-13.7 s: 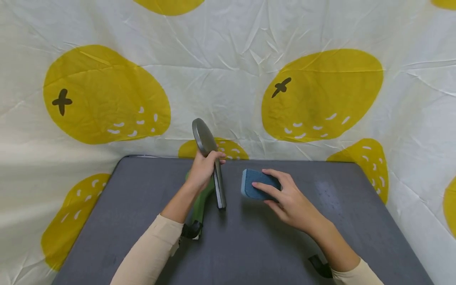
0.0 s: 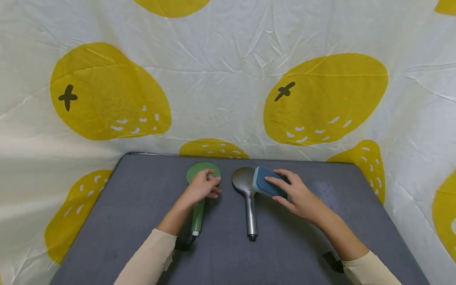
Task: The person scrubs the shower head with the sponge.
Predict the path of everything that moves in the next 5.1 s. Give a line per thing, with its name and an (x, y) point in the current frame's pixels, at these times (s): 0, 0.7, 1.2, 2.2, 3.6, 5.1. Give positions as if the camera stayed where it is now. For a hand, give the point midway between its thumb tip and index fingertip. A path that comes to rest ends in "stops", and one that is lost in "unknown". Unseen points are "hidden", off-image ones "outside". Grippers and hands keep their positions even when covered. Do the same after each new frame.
green shower head: (202, 173) (202, 173) (202, 173) (202, 188) (211, 172) (250, 148)
blue sponge: (269, 182) (256, 189) (256, 192) (258, 194) (263, 184) (247, 164)
left hand: (222, 175) (199, 189) (203, 198) (205, 198) (216, 187) (250, 180)
right hand: (275, 191) (262, 197) (261, 200) (263, 201) (268, 193) (250, 173)

